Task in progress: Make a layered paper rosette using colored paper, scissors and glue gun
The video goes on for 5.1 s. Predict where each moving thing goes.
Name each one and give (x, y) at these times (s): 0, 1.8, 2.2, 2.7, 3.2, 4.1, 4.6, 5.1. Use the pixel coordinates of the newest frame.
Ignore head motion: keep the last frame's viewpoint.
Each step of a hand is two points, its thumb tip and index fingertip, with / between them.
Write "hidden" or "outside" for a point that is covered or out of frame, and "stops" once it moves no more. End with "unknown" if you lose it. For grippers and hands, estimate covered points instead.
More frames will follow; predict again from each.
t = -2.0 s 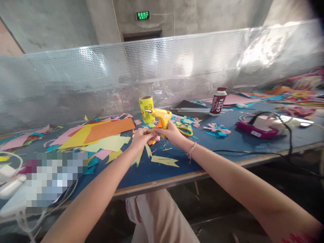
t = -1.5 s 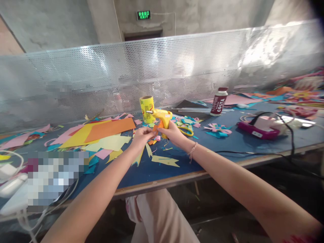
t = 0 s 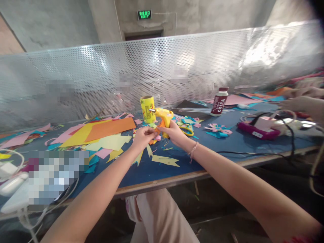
yellow glue gun: (164, 115) (168, 114) (167, 117) (166, 119) (165, 119) (165, 119) (174, 113) (178, 120)
small orange paper loop: (157, 129) (146, 125) (145, 126) (146, 127) (147, 127) (144, 124) (143, 122) (144, 125)
left hand: (161, 133)/(156, 134) (148, 126)/(144, 128) (147, 126)/(143, 128) (148, 128)/(145, 130) (148, 128)/(146, 130) (146, 126)/(143, 128) (145, 125)/(142, 127) (146, 127)/(143, 128)
right hand: (156, 128)/(159, 123) (160, 125)/(166, 117) (166, 124)/(173, 115) (167, 126)/(172, 116) (167, 127)/(171, 116) (167, 127)/(172, 116) (173, 118)/(177, 118) (177, 119)/(180, 120)

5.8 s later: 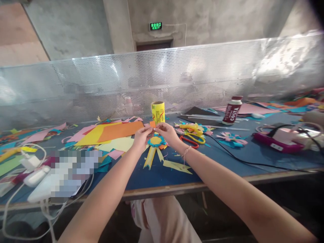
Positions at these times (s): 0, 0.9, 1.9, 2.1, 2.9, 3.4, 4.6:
layered paper rosette: (156, 141) hidden (153, 134) (153, 133) (154, 134) (155, 134) (156, 135)
small orange paper loop: (152, 125) (171, 121) (170, 122) (169, 122) (169, 122) (169, 124) (168, 125)
right hand: (154, 129)/(156, 129) (171, 122)/(175, 122) (170, 121)/(173, 119) (170, 122)/(172, 120) (171, 121)/(172, 118) (169, 122)/(171, 121) (168, 126)/(168, 123)

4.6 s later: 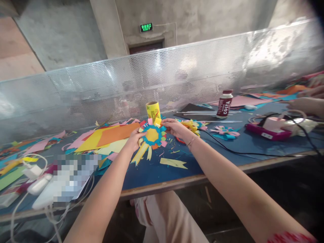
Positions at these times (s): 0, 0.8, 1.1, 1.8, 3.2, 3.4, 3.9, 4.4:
right hand: (162, 125)/(162, 123) (162, 128)/(162, 125) (162, 126)/(161, 124) (163, 126)/(161, 123) (160, 133)/(158, 124) stops

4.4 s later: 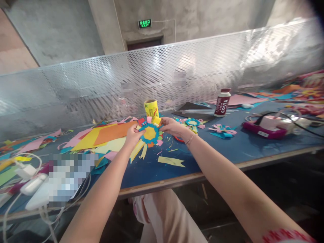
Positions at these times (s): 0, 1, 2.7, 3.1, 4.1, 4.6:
layered paper rosette: (149, 133) (150, 123) (150, 133) (149, 129) (146, 123) (149, 128)
left hand: (146, 130)/(143, 128) (146, 130)/(149, 134) (144, 130)/(148, 133) unknown
right hand: (159, 130)/(156, 122) (155, 122)/(155, 119) (155, 126)/(149, 130) (169, 111)/(166, 111) (162, 113)/(155, 122) (157, 125)/(157, 122)

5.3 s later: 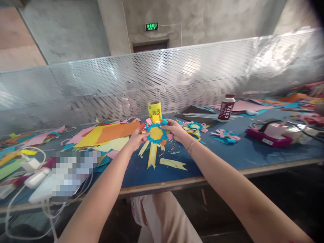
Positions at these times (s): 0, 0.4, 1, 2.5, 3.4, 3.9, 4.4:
left hand: (152, 133)/(148, 126) (152, 133)/(149, 128) (153, 133)/(150, 130) (148, 134)/(144, 129) (130, 122)/(133, 123) (117, 133)/(114, 130) (130, 138)/(126, 131)
right hand: (159, 127)/(161, 122) (159, 129)/(159, 121) (159, 128)/(161, 120) (161, 126)/(162, 123) (161, 135)/(161, 125) stops

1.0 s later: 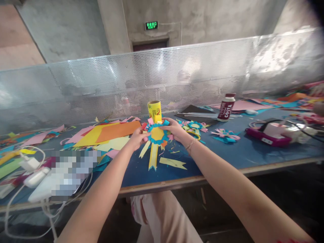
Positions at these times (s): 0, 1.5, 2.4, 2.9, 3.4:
layered paper rosette: (157, 134) (152, 128) stops
left hand: (153, 132)/(149, 129) (148, 133)/(144, 129) (130, 121)/(133, 123) (117, 132)/(113, 129) (130, 137)/(126, 131)
right hand: (159, 127)/(160, 119) (161, 125)/(162, 122) (161, 135)/(161, 124) stops

